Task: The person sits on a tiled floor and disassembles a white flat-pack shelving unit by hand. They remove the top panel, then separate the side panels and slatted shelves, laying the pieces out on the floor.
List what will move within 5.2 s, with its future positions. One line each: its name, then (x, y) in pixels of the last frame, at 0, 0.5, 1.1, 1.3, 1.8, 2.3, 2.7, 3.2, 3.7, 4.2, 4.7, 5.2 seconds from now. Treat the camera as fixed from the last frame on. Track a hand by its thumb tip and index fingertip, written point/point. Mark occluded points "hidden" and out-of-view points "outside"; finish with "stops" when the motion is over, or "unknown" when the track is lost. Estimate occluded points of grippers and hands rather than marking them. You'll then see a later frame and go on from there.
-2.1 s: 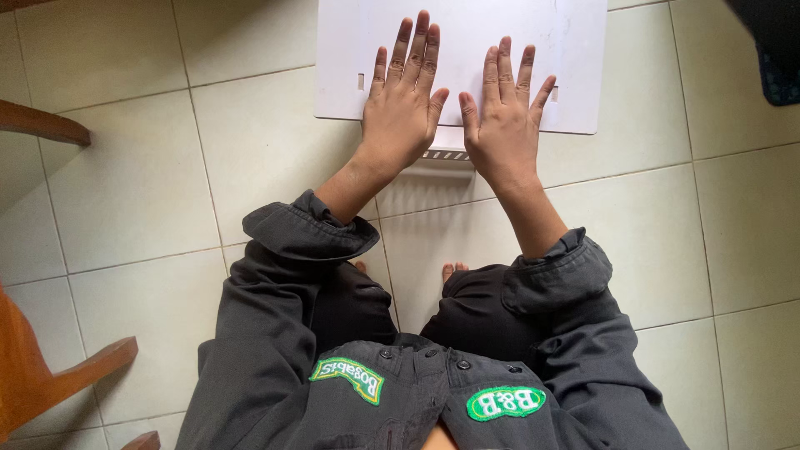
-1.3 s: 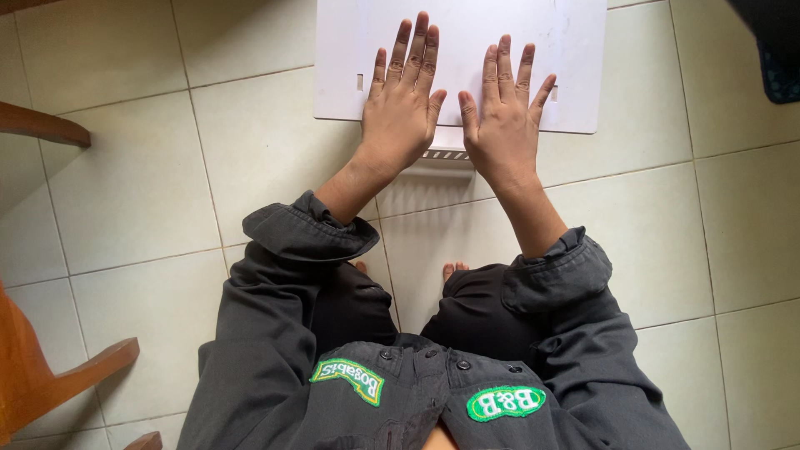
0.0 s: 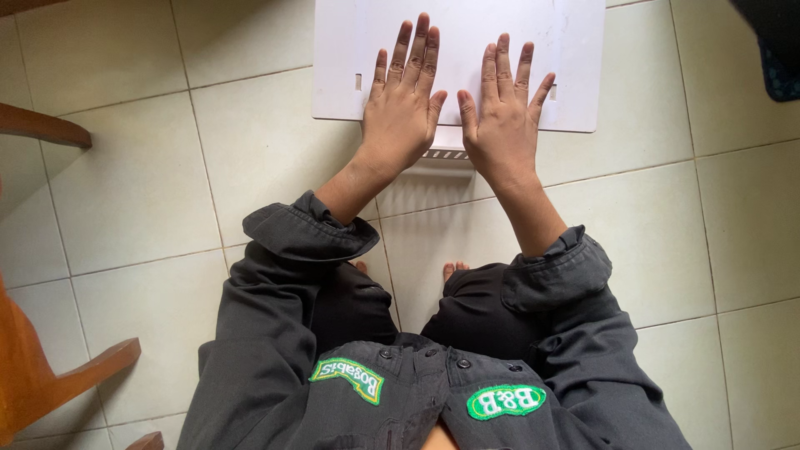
white shelving unit frame: (445, 153) (445, 153) (445, 153) (445, 153) (429, 134) (420, 100) (417, 101) (413, 87) (413, 93) (410, 93) (410, 89) (403, 61)
white top panel with four slots: (459, 44) (459, 44) (459, 44) (459, 44) (456, 35) hidden hidden hidden outside outside outside hidden
white side panel with ornamental cutouts: hidden hidden (508, 139) (508, 139) (512, 128) (508, 76) (498, 79) (492, 67) (483, 90) (479, 91) (479, 86) (491, 48)
plain white shelf board with tabs: hidden hidden hidden hidden hidden (440, 23) (431, 27) (425, 16) (421, 61) (418, 65) (415, 59) (417, 8)
small white slatted panel: hidden hidden hidden hidden hidden (424, 106) (419, 127) (417, 116) hidden hidden hidden (410, 104)
left hand: (442, 92)/(430, 34) (444, 94)/(432, 35) (393, 57)/(386, 13) (319, 45)/(311, 11) (372, 127)/(367, 125) (355, 72)/(347, 39) (349, 64)/(346, 67) (347, 44)/(346, 49) (358, 63)/(353, 76) (355, 68)/(351, 81) (350, 66)/(347, 83) (338, 56)/(324, 39)
right hand: (463, 94)/(492, 48) (462, 95)/(491, 48) (518, 52)/(536, 10) (618, 40)/(619, 4) (497, 119)/(499, 117) (518, 91)/(520, 61) (509, 82)/(508, 51) (505, 60)/(501, 37) (487, 81)/(486, 71) (484, 84)/(482, 73) (484, 78)/(482, 65) (498, 59)/(500, 29)

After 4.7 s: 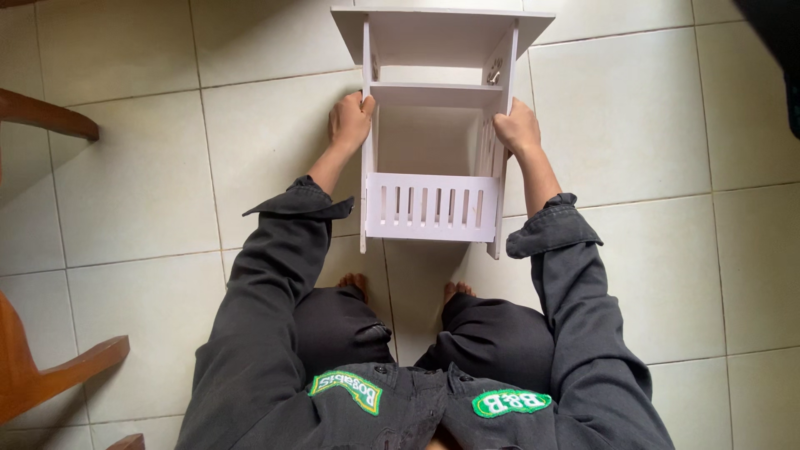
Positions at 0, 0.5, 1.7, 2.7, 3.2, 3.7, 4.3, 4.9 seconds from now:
white shelving unit frame: (434, 135) (434, 115) (433, 200) (438, 187) (435, 184) (438, 185) (440, 187) (440, 197)
white top panel with four slots: (441, 30) hidden (466, 107) (466, 89) (465, 89) (466, 89) (469, 93) (469, 102)
white side panel with ornamental cutouts: (498, 127) (515, 98) (507, 211) (510, 193) (508, 190) (511, 191) (514, 193) (514, 203)
plain white shelf board with tabs: (435, 94) (443, 50) hidden hidden hidden hidden hidden hidden
left hand: (369, 96)/(365, 111) (360, 90)/(348, 72) (315, 140)/(335, 147) (343, 26)/(343, 32) (348, 6)/(345, 19) unknown
right hand: (502, 118)/(500, 104) (519, 104)/(522, 75) (621, 174)/(578, 167) (623, 41)/(604, 47) (606, 30)/(595, 33) (599, 16)/(601, 16) (616, 21)/(602, 25) (613, 31)/(598, 36)

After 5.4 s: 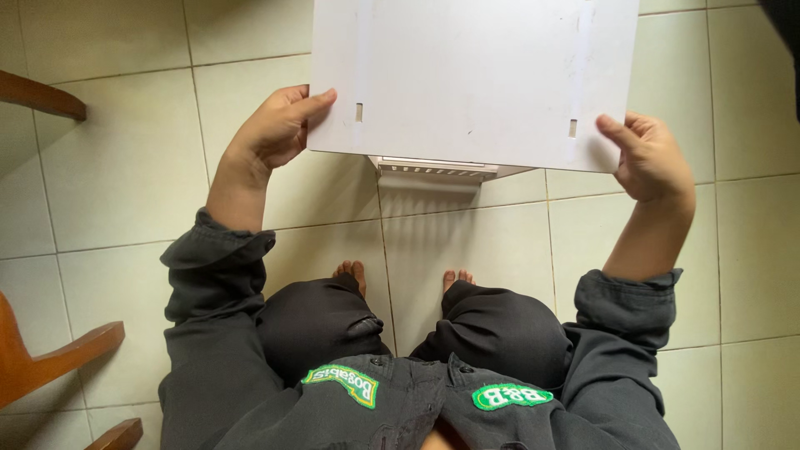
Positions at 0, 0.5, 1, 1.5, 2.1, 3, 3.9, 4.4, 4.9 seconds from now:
white shelving unit frame: (434, 167) (434, 173) (431, 173) (435, 173) (457, 183) (443, 191) (422, 192) (418, 185) (469, 166)
white top panel with four slots: (472, 65) (471, 71) (461, 71) (467, 72) (487, 80) (482, 87) (472, 80) (483, 76) (430, 50)
white side panel with ornamental cutouts: (512, 171) (513, 176) (507, 175) hidden hidden hidden hidden hidden (550, 116)
left hand: (328, 92)/(336, 104) (324, 96)/(342, 101) (323, 111)/(338, 116) (311, 97)/(328, 101) (348, 115)/(365, 131) (369, 120)/(327, 92) (553, 160)/(574, 136) (562, 147)/(586, 123) (556, 57)/(595, 37)
right hand: (609, 123)/(602, 134) (604, 125)/(590, 114) (598, 138)/(577, 125) (504, 231)/(495, 210) (374, 148)/(376, 143) (506, 192)/(520, 194) (556, 141)/(564, 131) (547, 140)/(562, 129) (567, 135)/(596, 108)

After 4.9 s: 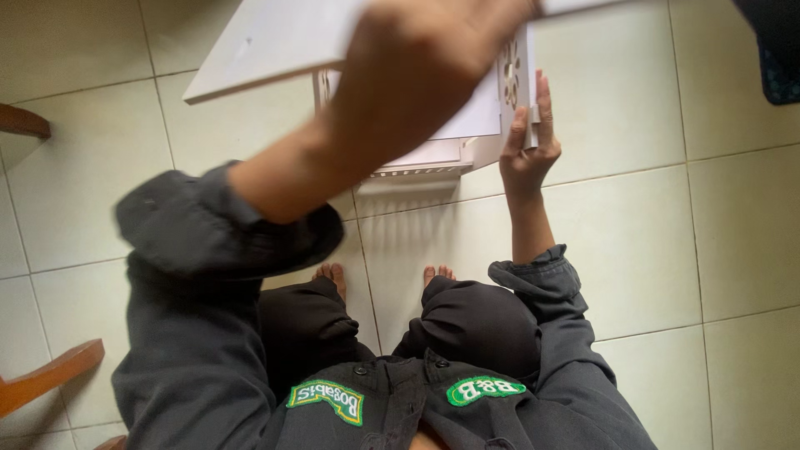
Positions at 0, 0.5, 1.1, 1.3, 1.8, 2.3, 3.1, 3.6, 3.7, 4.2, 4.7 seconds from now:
white shelving unit frame: (425, 150) (444, 131) (443, 113) (440, 115) (460, 120) (467, 119) (423, 122) (417, 116) (418, 114) (411, 116) (398, 111)
white top panel with four slots: (338, 25) (129, 40) (247, 115) (252, 111) (245, 123) (241, 132) (222, 129) stops
white side panel with ornamental cutouts: (506, 94) (583, 87) (605, 99) (601, 99) (618, 110) (622, 109) (577, 95) (575, 98) (578, 95) (575, 96) (564, 94)
plain white shelf board with tabs: (469, 112) (467, 91) (480, 97) (481, 95) (517, 101) (519, 97) (481, 83) (479, 86) (480, 85) (481, 88) (469, 89)
left hand: (467, 25)/(502, 1) (82, 45)/(95, 48) (199, 161)/(199, 151) (198, 169)/(195, 156) (196, 190)/(189, 179) (206, 201)/(191, 202) (402, 80)/(378, 16) (387, 81)/(382, 26) (389, 79)/(381, 25) (393, 43)/(392, 40) (379, 46)/(383, 47)
right hand: (521, 112)/(545, 82) (603, 123)/(630, 95) (626, 137)/(650, 110) (624, 136)/(647, 111) (646, 154)/(665, 146) (648, 146)/(657, 137) (437, 117)/(427, 116) (431, 119)/(418, 117) (433, 118)/(419, 115) (434, 103)/(422, 99) (437, 140)/(428, 134)

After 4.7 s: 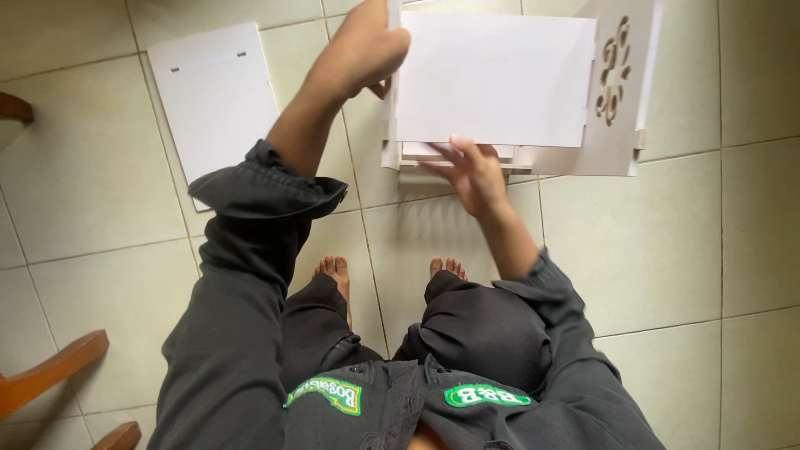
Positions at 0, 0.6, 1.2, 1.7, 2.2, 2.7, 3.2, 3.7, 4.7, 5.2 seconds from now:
white shelving unit frame: (419, 119) (426, 118) (425, 121) (416, 122) (414, 123) (408, 129) (379, 117) (379, 117) (411, 99) (429, 94)
white side panel with ornamental cutouts: (609, 98) (600, 102) (617, 110) (613, 106) (577, 98) (701, 115) (648, 110) (265, 107) (303, 95) (305, 78)
plain white shelf board with tabs: (494, 80) (485, 69) (483, 75) (481, 74) (482, 80) (487, 95) (426, 163) (426, 163) (499, 92) (531, 76)
left hand: (396, 38)/(399, 37) (526, 121)/(578, 99) (516, 120)/(572, 103) (455, 219)/(450, 215) (387, 133)/(383, 107) (382, 140)/(368, 99) (263, 99)/(275, 72) (200, 140)/(211, 151) (270, 139)/(266, 148) (314, 78)/(308, 74)
right hand: (459, 143)/(447, 133) (584, 131)/(589, 125) (603, 134)/(600, 136) (530, 155)/(541, 150) (554, 154)/(553, 155) (639, 169)/(634, 171) (738, 176)/outside (310, 176)/(303, 145) (487, 163)/(475, 124) (608, 96)/(603, 98)

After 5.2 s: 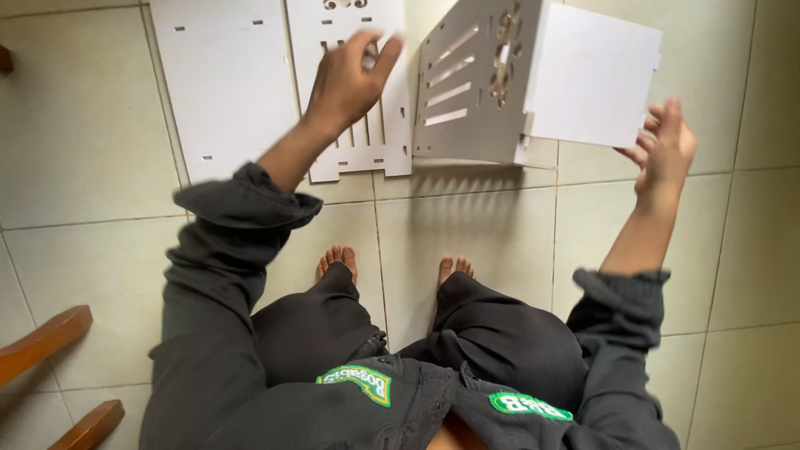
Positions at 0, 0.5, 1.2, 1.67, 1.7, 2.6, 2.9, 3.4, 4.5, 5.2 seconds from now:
white shelving unit frame: (481, 87) (486, 105) (487, 109) (500, 122) (500, 121) (516, 163) (515, 154) (515, 158) (507, 178) (506, 184)
plain white shelf board with tabs: (592, 77) (591, 75) (599, 76) (657, 79) (659, 78) (502, 25) (492, 2) (503, 6) (577, 43) (577, 43)
small white slatted panel: hidden hidden hidden (560, 83) (561, 85) hidden hidden hidden (539, 161) (580, 172)
left hand: (393, 52)/(380, 49) (517, 32)/(513, 6) (509, 43)/outside (513, 57)/outside (514, 62)/(504, 5) (531, 163)/(526, 98) (532, 162)/(530, 92) (529, 165)/(526, 100) (506, 158)/(510, 96) (509, 163)/(506, 99)
right hand: (666, 104)/(653, 107) (623, 92)/(622, 73) (637, 88)/(643, 72) (677, 108)/(681, 99) (679, 110)/(683, 100) (530, 34)/(544, 23) (524, 36)/outside (520, 57)/(506, 32) (474, 126)/(485, 105) (520, 132)/(517, 114)

